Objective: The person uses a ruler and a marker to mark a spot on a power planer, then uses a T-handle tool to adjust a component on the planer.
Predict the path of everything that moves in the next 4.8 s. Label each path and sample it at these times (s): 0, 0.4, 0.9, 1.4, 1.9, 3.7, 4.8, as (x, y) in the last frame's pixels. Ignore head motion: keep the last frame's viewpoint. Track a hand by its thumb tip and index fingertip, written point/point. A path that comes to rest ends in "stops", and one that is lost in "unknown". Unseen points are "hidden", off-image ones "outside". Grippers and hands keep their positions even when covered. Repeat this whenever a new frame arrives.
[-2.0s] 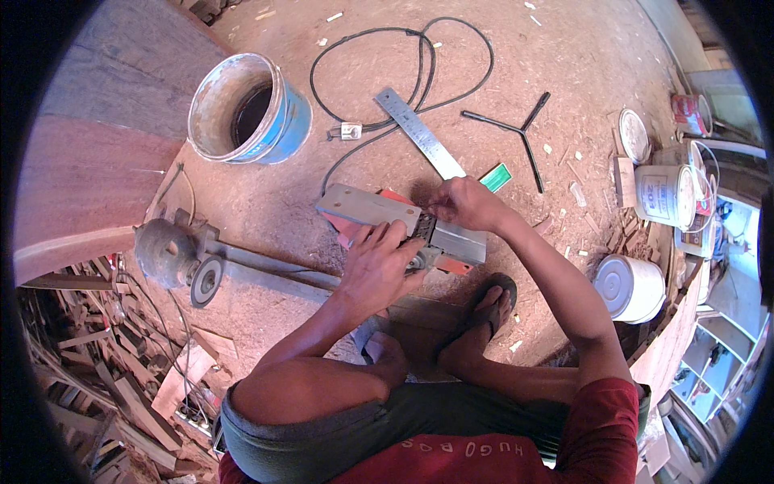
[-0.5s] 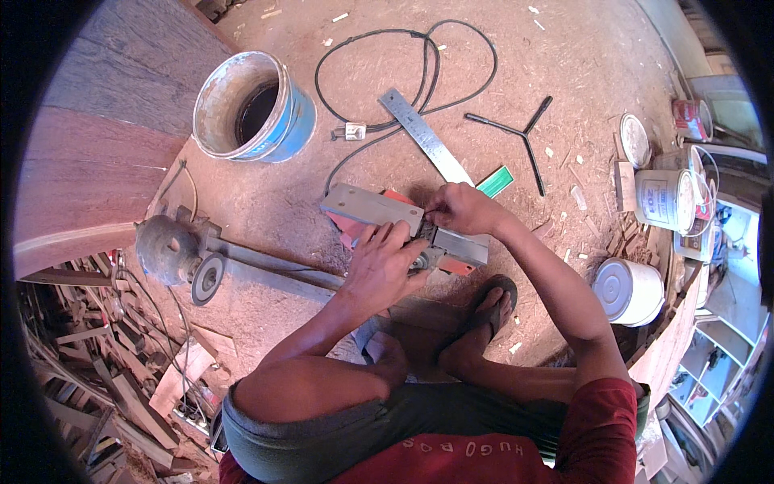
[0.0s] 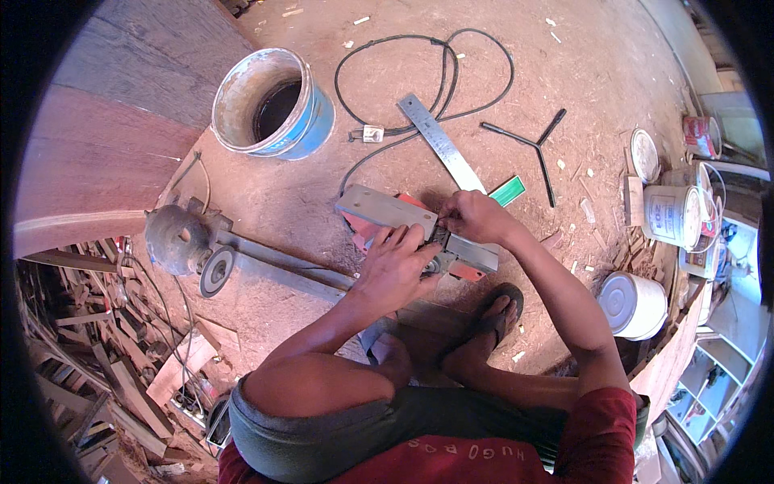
left hand: (435, 277)/(437, 247) (434, 277)/(435, 247) (432, 276)/(428, 254) (430, 277)/(427, 260) (430, 280)/(429, 261) (431, 274)/(421, 259) (431, 272)/(417, 258)
right hand: (446, 224)/(443, 218) (446, 242)/(435, 236) (446, 243)/(433, 239) (441, 243)/(441, 235) (443, 247)/(440, 237) (435, 246)/(440, 236) (447, 244)/(440, 241)

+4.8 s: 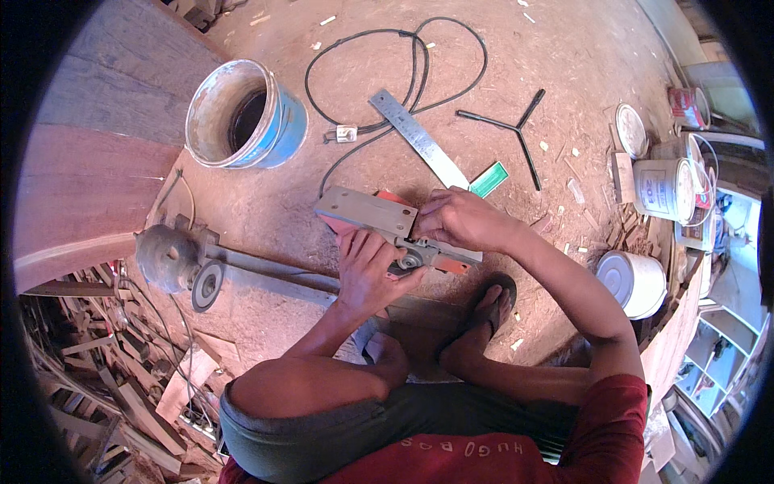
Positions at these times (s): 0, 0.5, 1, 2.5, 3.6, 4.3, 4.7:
steel try square with green handle: (429, 152) (429, 152) (429, 152) (433, 202) stops
right hand: (430, 239)/(422, 235) (418, 241)/(419, 232) (432, 209)/(436, 199) (503, 165)/(495, 169) (497, 175)/(489, 180) stops

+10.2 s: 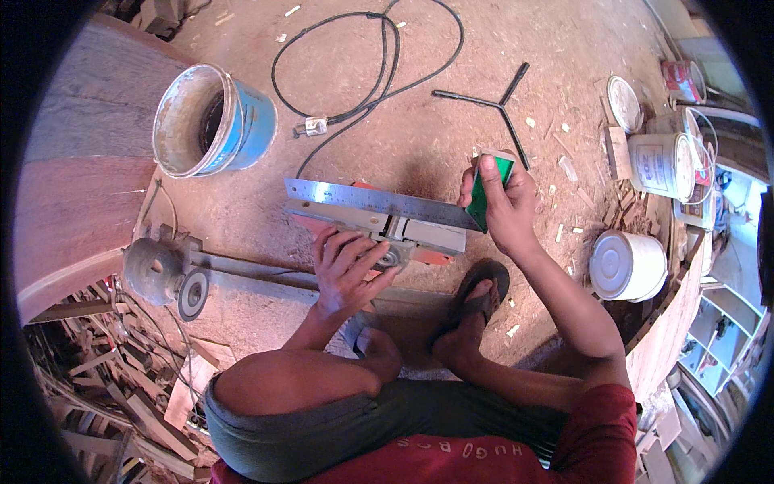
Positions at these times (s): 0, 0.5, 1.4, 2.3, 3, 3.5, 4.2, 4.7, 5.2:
steel try square with green handle: (403, 206) (398, 213) (397, 219) (399, 220) (441, 135) (424, 127) stops
left hand: (391, 269)/(386, 245) (391, 269)/(385, 245) (390, 269)/(385, 246) (390, 269)/(385, 246) (389, 269)/(386, 246) (388, 276)/(401, 251) stops
right hand: (481, 155)/(472, 166) (479, 166)/(470, 176) (479, 178)/(470, 188) (478, 178)/(470, 189) (526, 138)/(506, 143) (445, 174)/(443, 158) (409, 230)/(404, 221) (406, 221)/(405, 213) (413, 208)/(413, 201)

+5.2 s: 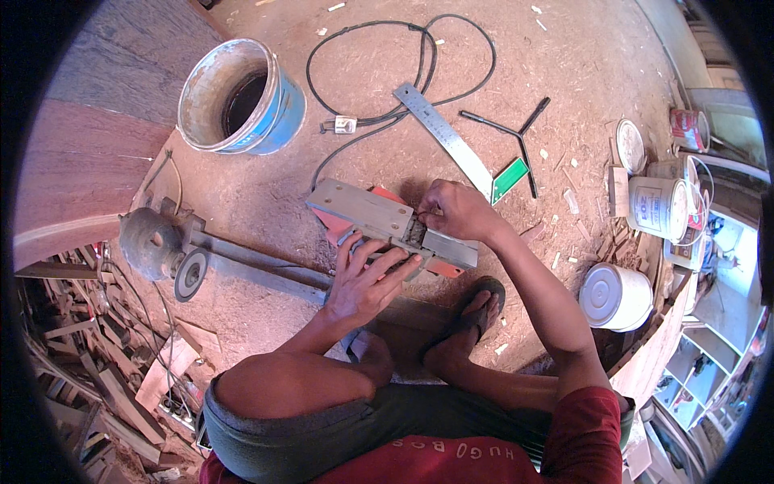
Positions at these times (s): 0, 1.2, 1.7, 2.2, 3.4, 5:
steel try square with green handle: (455, 145) (455, 146) (471, 147) (444, 197) (427, 204) (425, 203)
left hand: (397, 282)/(416, 259) (406, 277)/(398, 252) (408, 276)/(392, 254) (408, 276)/(393, 253) (409, 277)/(393, 253) (406, 277)/(400, 253)
right hand: (427, 220)/(427, 213) (491, 200)/(528, 162) (530, 165)/(523, 159) (522, 164)/(516, 169) (498, 181)/(496, 188) (497, 181)/(495, 188)

